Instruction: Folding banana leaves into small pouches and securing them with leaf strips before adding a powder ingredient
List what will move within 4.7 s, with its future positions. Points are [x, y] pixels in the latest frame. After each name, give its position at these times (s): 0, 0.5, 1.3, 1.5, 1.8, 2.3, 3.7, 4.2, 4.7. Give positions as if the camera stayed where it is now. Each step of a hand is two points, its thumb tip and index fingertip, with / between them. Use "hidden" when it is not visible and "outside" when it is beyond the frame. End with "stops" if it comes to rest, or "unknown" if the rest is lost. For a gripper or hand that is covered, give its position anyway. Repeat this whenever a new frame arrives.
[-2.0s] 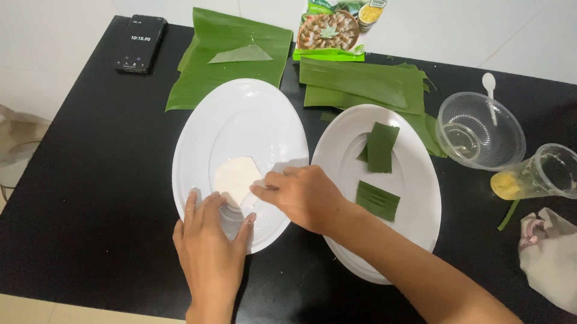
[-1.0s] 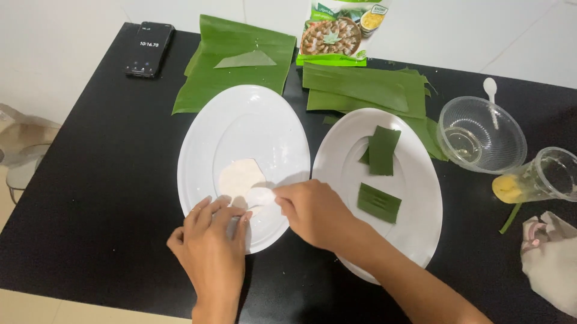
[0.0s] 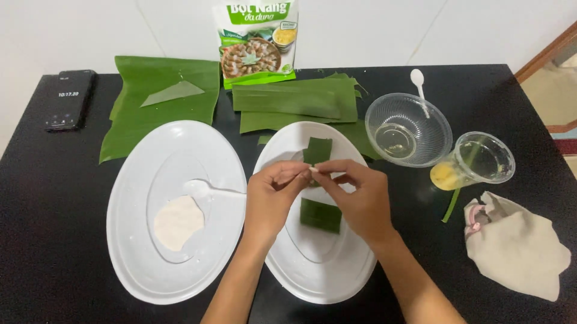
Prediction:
small piece of white dough: [313, 170] [318, 181] [321, 191] [317, 188] [315, 185] [317, 194] hidden hidden [313, 193]
left hand: [312, 174]/[312, 164] [319, 182]/[312, 165] [320, 193]/[314, 176] [316, 189]/[316, 183] [323, 189]/[320, 179] [324, 200]/[312, 175] [319, 195]/[310, 176] [319, 207]/[309, 179] [314, 193]/[309, 186]
right hand: [315, 179]/[317, 167] [321, 190]/[320, 170] [317, 196]/[314, 185] [321, 190]/[316, 182] [318, 188]/[311, 175] [314, 197]/[311, 189] [316, 199]/[311, 184] [311, 206]/[305, 198] [319, 193]/[314, 191]

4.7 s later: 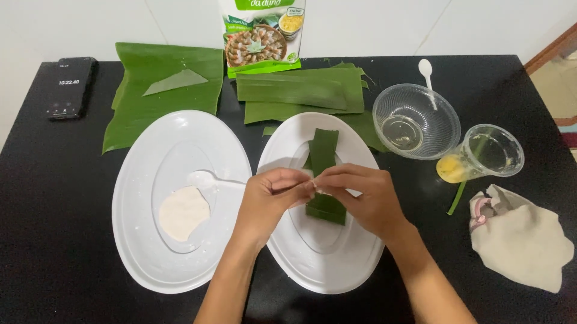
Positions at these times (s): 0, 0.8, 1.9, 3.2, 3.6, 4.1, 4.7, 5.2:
right hand: [323, 186]/[317, 183] [315, 190]/[307, 181] [320, 182]/[313, 172] [321, 184]/[316, 176] [318, 183]/[311, 173] [315, 192]/[309, 187] [322, 189]/[318, 180] [318, 184]/[311, 174]

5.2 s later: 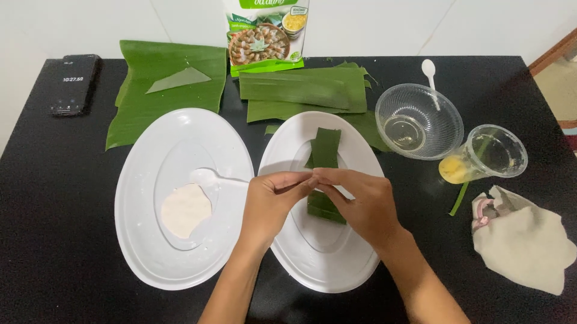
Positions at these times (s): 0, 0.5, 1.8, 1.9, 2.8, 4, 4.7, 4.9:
left hand: [322, 181]/[318, 174] [325, 194]/[312, 170] [323, 193]/[311, 171] [324, 194]/[310, 172] [316, 182]/[316, 174] [324, 190]/[311, 165] [321, 179]/[318, 172] [319, 181]/[315, 173]
right hand: [320, 183]/[313, 173] [315, 193]/[311, 188] [314, 192]/[311, 185] [314, 192]/[309, 186] [321, 181]/[314, 178] [318, 193]/[316, 180] [319, 182]/[316, 171] [319, 185]/[314, 170]

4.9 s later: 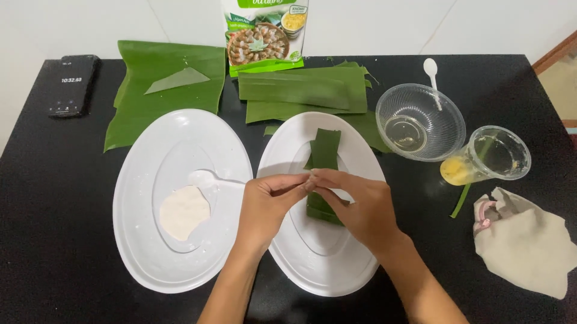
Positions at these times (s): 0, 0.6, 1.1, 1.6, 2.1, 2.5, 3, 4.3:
small piece of white dough: [311, 178] hidden hidden [327, 210] [325, 210] stops
left hand: [317, 184]/[313, 175] [321, 202]/[309, 172] [321, 195]/[307, 171] [310, 209]/[315, 197] [309, 207]/[314, 199] [336, 225]/[314, 191] [325, 226]/[321, 188] [325, 222]/[322, 189]
right hand: [317, 188]/[312, 173] [312, 198]/[309, 191] [318, 192]/[311, 186] [330, 209]/[327, 207] [329, 206]/[326, 204] [345, 201]/[337, 200] [345, 214]/[326, 205] [332, 229]/[317, 208]

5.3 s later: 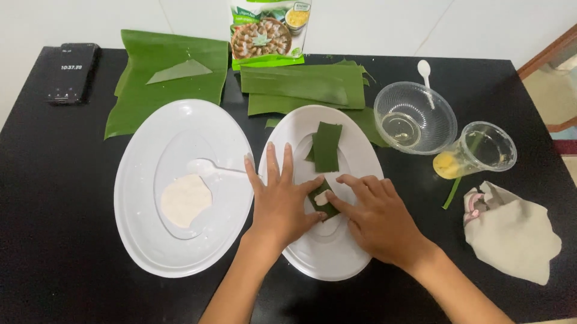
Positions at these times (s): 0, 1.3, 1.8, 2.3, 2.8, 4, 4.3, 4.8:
white plastic spoon: [221, 169] [221, 169] [221, 169] [221, 169] [221, 169] [546, 142] [517, 161] [500, 164]
small rectangular banana leaf piece: [324, 199] [325, 199] [324, 198] [322, 198] [323, 199] [339, 198] stops
left hand: [324, 216]/[320, 180] [327, 214]/[323, 178] [323, 215]/[321, 179] [321, 215]/[319, 180] [323, 216]/[313, 176] [386, 196]/[382, 178] [490, 135]/[458, 140] [457, 142]/[457, 145]
right hand: [354, 212]/[329, 199] [346, 213]/[323, 194] [323, 199]/[320, 197] [335, 203]/[325, 196] [321, 162]/[318, 156] outside/[564, 137] [525, 164]/[517, 152] [513, 167]/[502, 157]

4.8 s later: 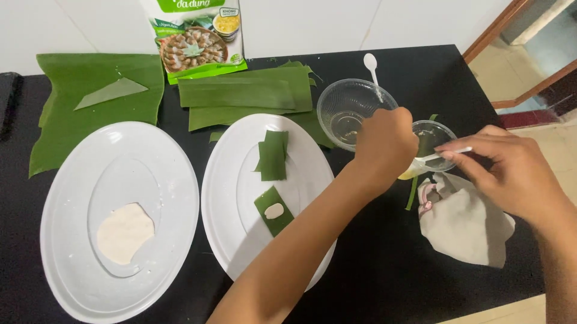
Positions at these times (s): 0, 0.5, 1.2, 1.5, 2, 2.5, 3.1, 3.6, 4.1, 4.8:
white plastic spoon: [437, 157] [434, 163] [405, 154] [288, 191] [285, 190] [286, 186] [305, 170] [304, 184] hidden hidden
small rectangular banana leaf piece: [274, 211] [274, 211] [274, 211] [274, 211] [268, 214] [270, 212] [268, 213] [273, 209] [258, 179] [266, 179]
small piece of white dough: [274, 211] [274, 211] [274, 211] [274, 211] [274, 211] [274, 211] [274, 211] [274, 211] [267, 174] [276, 178]
clear plastic cup with yellow filling: [424, 150] [426, 152] [415, 158] stops
left hand: [398, 137]/[396, 141] [401, 138]/[400, 144] [306, 151]/[307, 148] [256, 218]/[258, 209] [266, 223]/[271, 214] [267, 225]/[273, 213] [252, 208]/[262, 191] [255, 200]/[267, 187] [250, 187]/[261, 175] [261, 192]/[271, 178]
right hand: [450, 158]/[440, 149] [446, 164]/[436, 156] [432, 136]/[420, 145] [297, 171]/[291, 182] [296, 173]/[286, 183] [297, 169]/[287, 176] [319, 159]/[330, 157] [311, 166]/[318, 157] [278, 172]/[284, 153] [275, 179]/[280, 158]

